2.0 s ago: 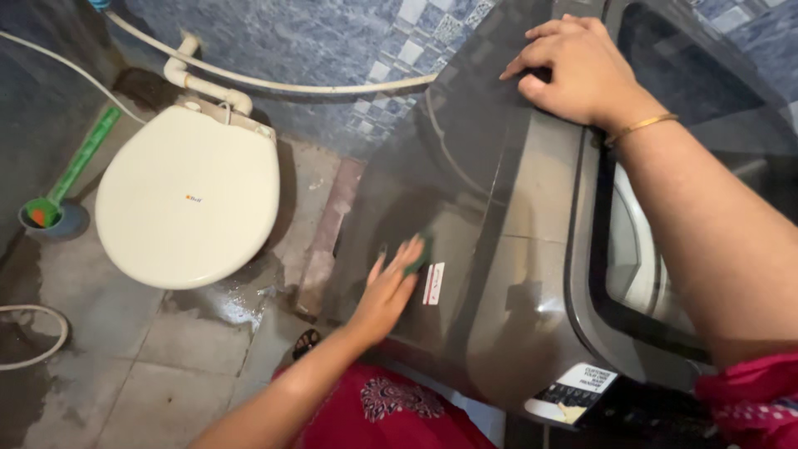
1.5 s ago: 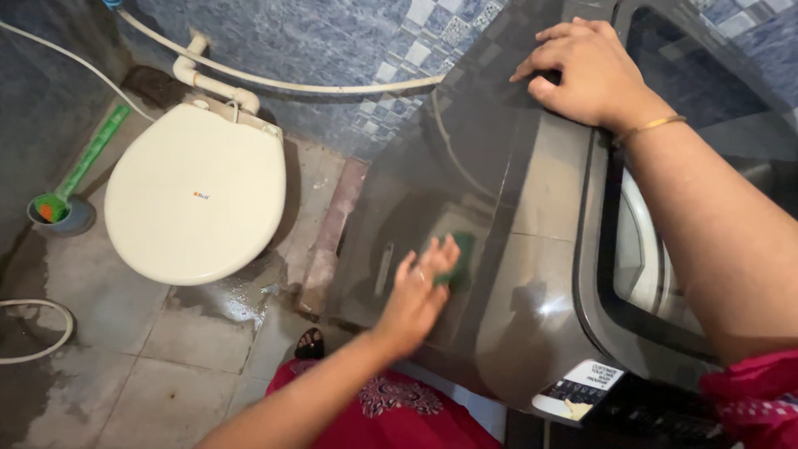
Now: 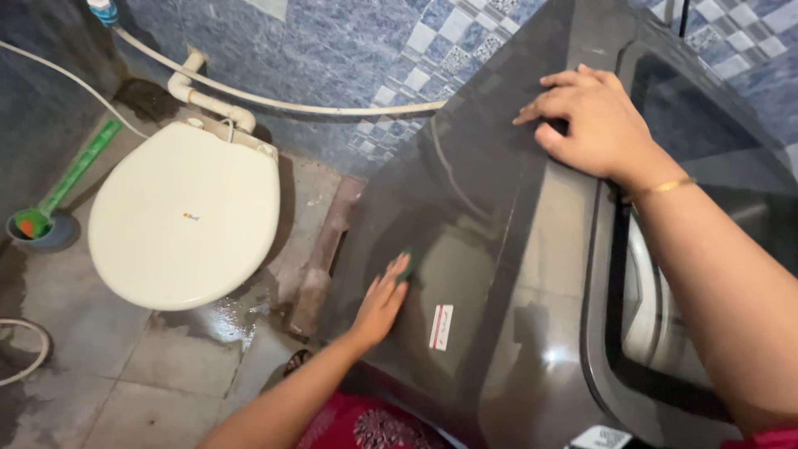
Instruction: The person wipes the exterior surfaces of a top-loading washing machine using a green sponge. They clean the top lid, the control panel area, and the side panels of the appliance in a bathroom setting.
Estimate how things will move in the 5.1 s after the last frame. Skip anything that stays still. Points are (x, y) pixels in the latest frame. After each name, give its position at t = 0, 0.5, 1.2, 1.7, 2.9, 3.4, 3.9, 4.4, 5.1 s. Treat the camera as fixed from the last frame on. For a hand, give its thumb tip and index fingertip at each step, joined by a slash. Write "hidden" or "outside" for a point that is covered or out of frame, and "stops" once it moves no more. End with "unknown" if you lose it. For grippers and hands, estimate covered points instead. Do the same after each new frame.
green sponge: (404, 264) (376, 233) (432, 141) (400, 173) (446, 136) (377, 220) (366, 260) (376, 241) (495, 149)
left hand: (403, 287)/(404, 260) (385, 222)/(382, 223) (429, 151)/(433, 145) (405, 169)/(401, 174) (439, 153)/(440, 146) (382, 211)/(386, 217) (370, 249)/(373, 253) (386, 232)/(384, 235) (473, 180)/(478, 153)
right hand: (544, 133)/(525, 123) (562, 140)/(535, 123) (555, 147)/(524, 130) (556, 147)/(522, 128) (552, 144)/(520, 125) (542, 138)/(519, 122) (547, 130)/(526, 117) (545, 123)/(528, 113) (542, 124)/(525, 113)

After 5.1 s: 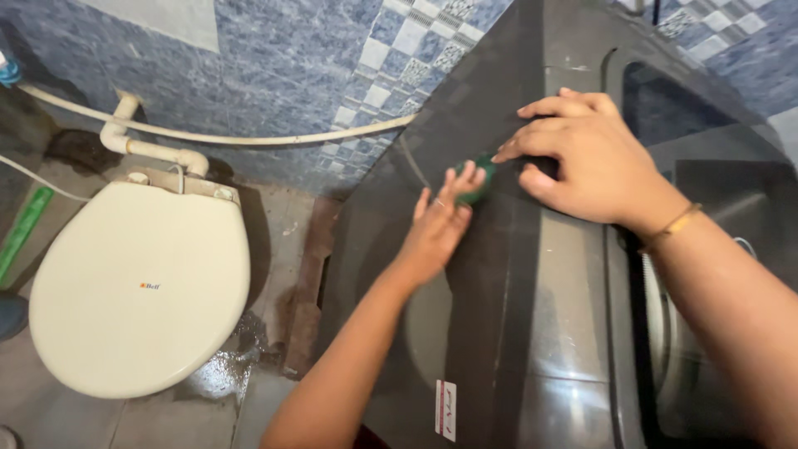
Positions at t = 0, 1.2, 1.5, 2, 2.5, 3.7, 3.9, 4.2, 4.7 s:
green sponge: (474, 180) (420, 255) (458, 216) (396, 237) (393, 237) (403, 211) (447, 173) (384, 261) (369, 272)
left hand: (455, 217)/(456, 185) (420, 283)/(417, 278) (445, 247)/(448, 217) (398, 247)/(405, 240) (398, 241)/(398, 230) (401, 222)/(403, 215) (438, 207)/(437, 178) (386, 268)/(387, 256) (374, 276)/(372, 270)
right hand: (529, 175)/(506, 161) (528, 159)/(517, 147) (532, 142)/(539, 89) (531, 134)/(564, 78) (532, 142)/(563, 84) (532, 139)/(550, 91) stops

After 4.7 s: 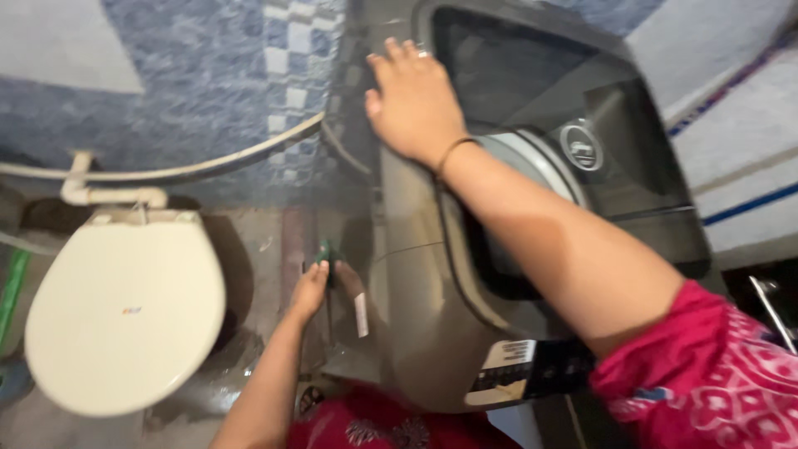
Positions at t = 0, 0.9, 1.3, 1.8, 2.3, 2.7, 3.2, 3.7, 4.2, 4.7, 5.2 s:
green sponge: (324, 254) (324, 188) (312, 264) (315, 170) (328, 196) (317, 219) (330, 243) (376, 252) (365, 151) (361, 269) (376, 258)
left hand: (328, 257)/(328, 253) (324, 200)/(321, 187) (311, 246)/(310, 255) (314, 175)/(317, 179) (327, 209)/(329, 204) (320, 213)/(322, 203) (335, 239)/(336, 228) (375, 276)/(379, 232) (358, 185)/(364, 156) (355, 300)/(358, 269) (367, 293)/(369, 257)
right hand: (372, 95)/(377, 54) (371, 106)/(361, 65) (380, 102)/(366, 73) (372, 99)/(358, 77) (371, 95)/(355, 74) (375, 90)/(360, 67) (383, 83)/(371, 65) (383, 80)/(373, 62) (385, 78)/(376, 44) (383, 77)/(374, 52) (383, 77)/(373, 54)

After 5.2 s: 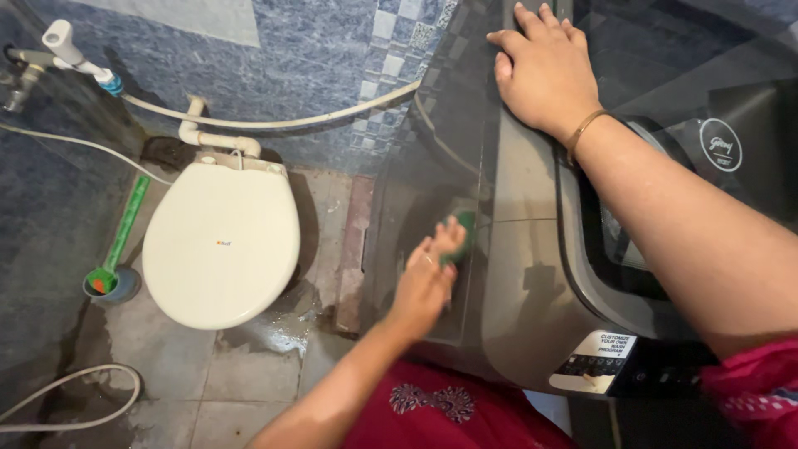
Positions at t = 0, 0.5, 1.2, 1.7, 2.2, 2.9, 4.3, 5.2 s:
green sponge: (456, 237) (398, 231) (442, 258) (462, 210) (456, 126) (456, 110) (462, 124) (416, 135)
left hand: (443, 269)/(449, 235) (399, 235)/(399, 238) (432, 287)/(437, 254) (446, 248)/(454, 217) (448, 159)/(452, 132) (448, 142)/(454, 122) (452, 155)/(456, 126) (416, 145)/(417, 142)

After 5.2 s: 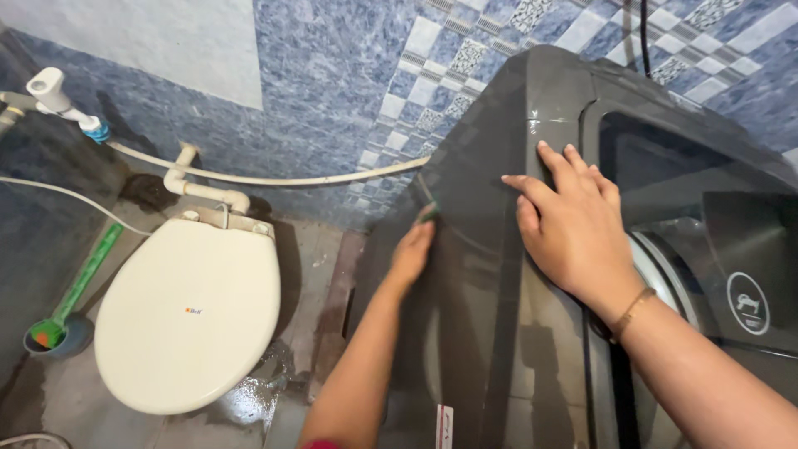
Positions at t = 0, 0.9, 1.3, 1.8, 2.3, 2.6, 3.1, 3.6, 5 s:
green sponge: (428, 215) (522, 47) (516, 48) (506, 49) (505, 52) (473, 66) (467, 75) (444, 116) (439, 113)
left hand: (427, 227)/(427, 220) (513, 67)/(518, 48) (512, 55)/(505, 67) (505, 46)/(497, 64) (498, 43)/(499, 59) (472, 36)/(475, 46) (465, 57)/(464, 66) (451, 86)/(445, 97) (442, 93)/(437, 107)

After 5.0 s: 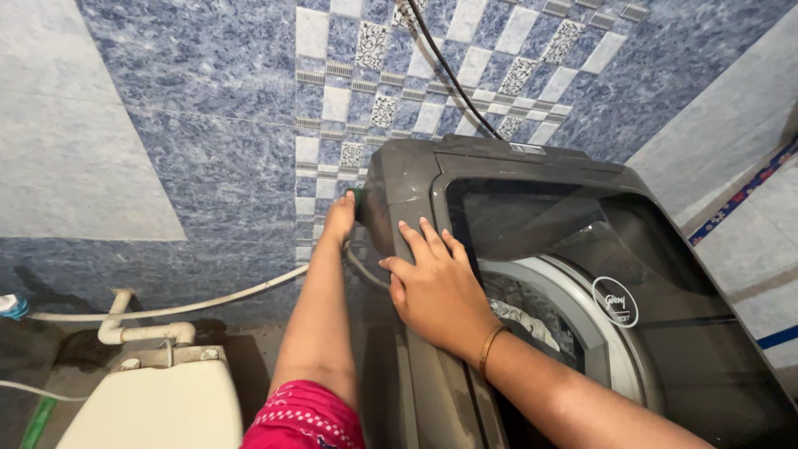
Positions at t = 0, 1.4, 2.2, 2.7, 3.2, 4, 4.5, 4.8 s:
green sponge: (357, 203) (364, 190) (385, 141) (394, 138) (386, 132) (410, 134) (378, 148) (358, 218)
left hand: (352, 188)/(354, 199) (356, 176)/(360, 186) (376, 132)/(379, 144) (404, 118)/(392, 132) (395, 114)/(386, 130) (410, 117)/(402, 130) (368, 138)/(377, 146) (354, 203)/(355, 215)
right hand: (395, 281)/(388, 263) (400, 281)/(393, 260) (401, 284)/(393, 262) (402, 288)/(395, 267) (402, 286)/(396, 265) (402, 283)/(397, 262) (401, 280)/(398, 241) (405, 277)/(399, 238)

